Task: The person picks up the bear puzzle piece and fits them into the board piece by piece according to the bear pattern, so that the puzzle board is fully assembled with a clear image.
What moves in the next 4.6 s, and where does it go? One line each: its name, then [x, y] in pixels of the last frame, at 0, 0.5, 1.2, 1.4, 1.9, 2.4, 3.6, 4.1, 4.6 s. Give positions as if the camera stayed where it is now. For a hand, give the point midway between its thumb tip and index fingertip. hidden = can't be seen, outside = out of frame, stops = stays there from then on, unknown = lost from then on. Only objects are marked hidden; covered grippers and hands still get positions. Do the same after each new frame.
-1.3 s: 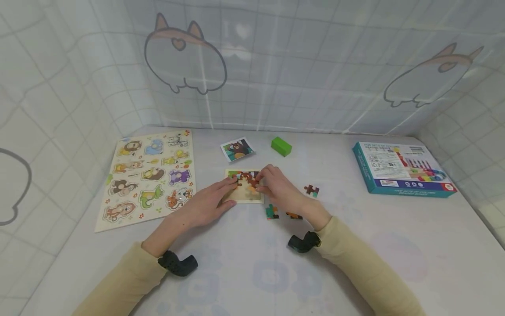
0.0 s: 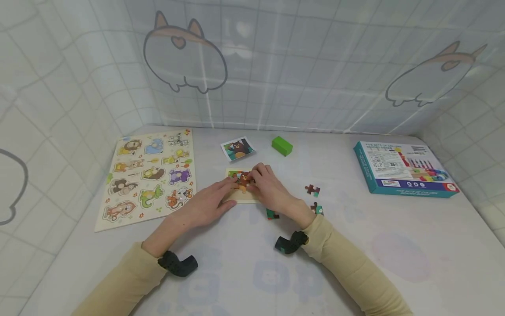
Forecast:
right hand: [241, 185] [240, 184] [241, 186] [241, 186] [238, 184] [240, 184] [311, 190] stops

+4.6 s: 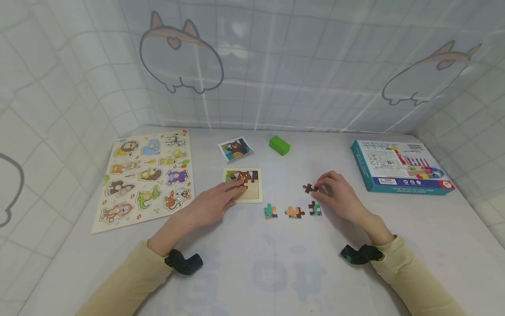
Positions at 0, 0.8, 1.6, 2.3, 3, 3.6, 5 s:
dark brown puzzle piece with teal corner: [311, 189] [277, 181] [254, 181] stops
right hand: [309, 193] [275, 185] [249, 183] [249, 185] [248, 186] [248, 186] [267, 213]

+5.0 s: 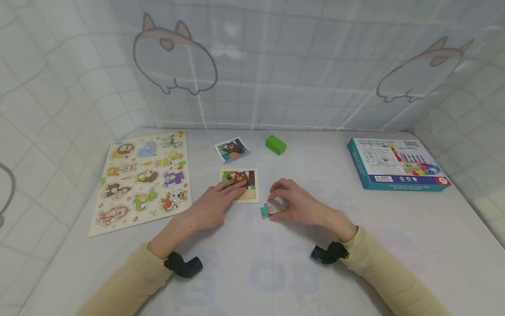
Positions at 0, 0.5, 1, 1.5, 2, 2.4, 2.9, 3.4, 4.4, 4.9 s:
teal corner puzzle piece: [267, 211] [267, 211] [266, 211] [252, 200] [231, 191] [228, 191] stops
left hand: [232, 196] [224, 194] [217, 197] [217, 196] [218, 194] [217, 195] [218, 196] [218, 198] [222, 197] [222, 197]
right hand: [263, 213] [264, 215] [264, 215] [250, 203] [227, 196] [224, 196] [223, 196] [223, 196] [231, 190] [234, 190]

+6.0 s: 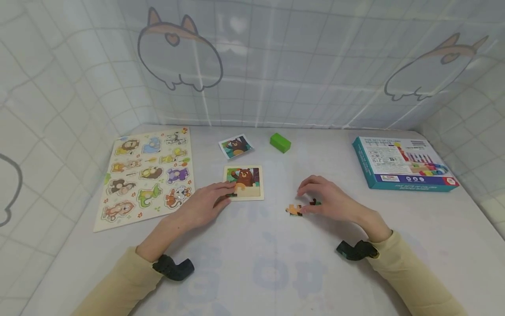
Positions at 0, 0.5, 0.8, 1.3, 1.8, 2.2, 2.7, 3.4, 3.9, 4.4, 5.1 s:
orange bear belly puzzle piece: [295, 210] [295, 210] [295, 210] [294, 209] [294, 209] [293, 204] [273, 197] [244, 189] stops
right hand: [292, 207] [292, 214] [293, 214] [293, 213] [293, 213] [291, 209] [272, 202] [245, 193] [240, 193] stops

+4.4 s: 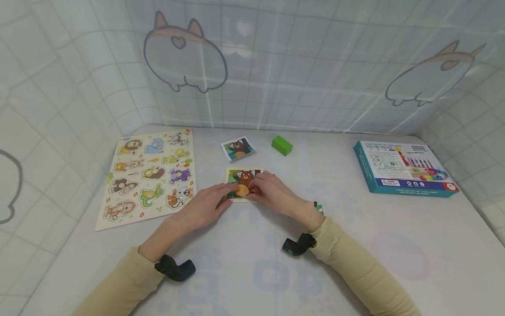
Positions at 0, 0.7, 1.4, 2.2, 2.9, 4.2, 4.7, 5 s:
right hand: [241, 195] [241, 194] [241, 195] [242, 193] [259, 193] [314, 214] stops

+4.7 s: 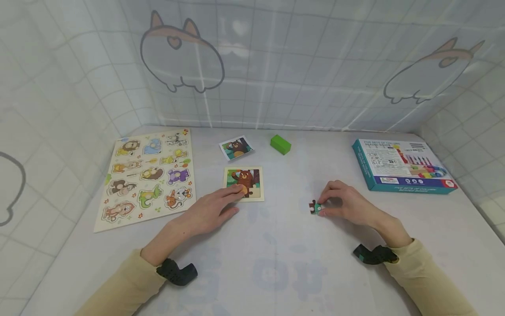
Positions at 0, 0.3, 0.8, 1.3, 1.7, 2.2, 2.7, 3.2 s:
teal and brown bear foot puzzle piece: [316, 207] [316, 207] [314, 205] [284, 194] [259, 191] stops
right hand: [314, 213] [314, 213] [312, 210] [282, 199] [257, 195] [251, 194] stops

